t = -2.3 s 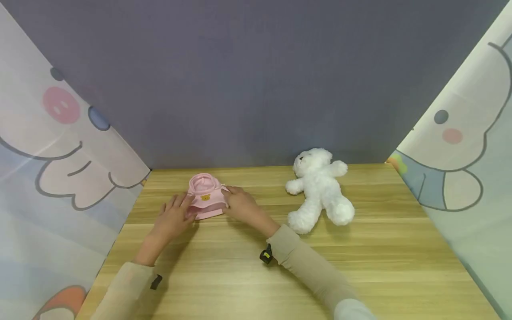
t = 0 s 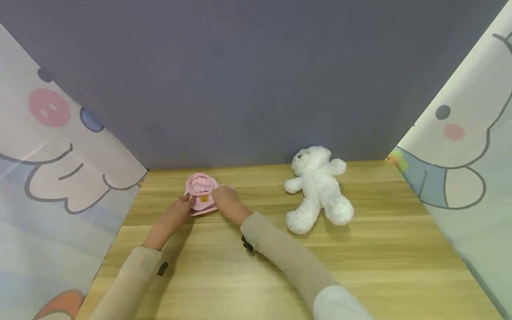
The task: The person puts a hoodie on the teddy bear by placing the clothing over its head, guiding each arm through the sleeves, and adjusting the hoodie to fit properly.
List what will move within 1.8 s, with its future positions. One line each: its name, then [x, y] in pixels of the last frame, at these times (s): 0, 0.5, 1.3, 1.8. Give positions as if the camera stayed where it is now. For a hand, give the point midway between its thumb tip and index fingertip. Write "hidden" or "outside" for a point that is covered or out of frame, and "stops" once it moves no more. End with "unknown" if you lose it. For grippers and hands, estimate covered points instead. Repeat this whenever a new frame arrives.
pink hoodie: [202, 195] [202, 193] [216, 184] [257, 164]
left hand: [190, 208] [189, 205] [201, 194] [249, 175]
right hand: [215, 202] [218, 196] [226, 172] [266, 151]

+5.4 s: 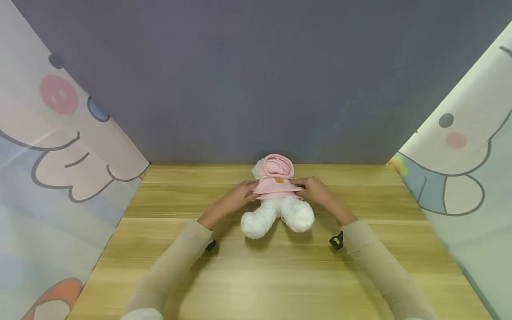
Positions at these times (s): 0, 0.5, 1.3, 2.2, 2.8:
white teddy bear: [277, 201] [277, 200] [271, 204] [272, 210] [266, 206]
left hand: [258, 191] [259, 188] [252, 191] [253, 197] [256, 170]
right hand: [293, 190] [294, 189] [288, 193] [292, 197] [296, 168]

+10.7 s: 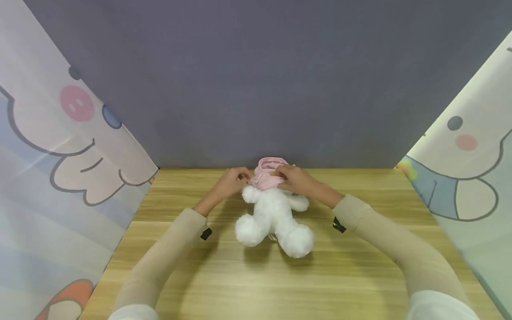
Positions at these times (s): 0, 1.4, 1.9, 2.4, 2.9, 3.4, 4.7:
pink hoodie: [269, 173] [271, 172] [269, 170] [267, 171] [260, 169] stops
white teddy bear: [273, 207] [271, 208] [269, 207] [267, 206] [267, 207] [266, 207] [262, 204]
left hand: [249, 181] [263, 188] [266, 183] [261, 184] [254, 185] [252, 180] [245, 177]

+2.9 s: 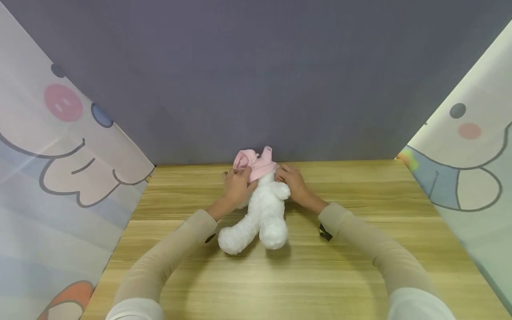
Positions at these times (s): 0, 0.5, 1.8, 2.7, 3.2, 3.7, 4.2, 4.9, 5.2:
left hand: [251, 180] [249, 176] [242, 173] [249, 177] [253, 175] [250, 168] [255, 171] [254, 183] [257, 181]

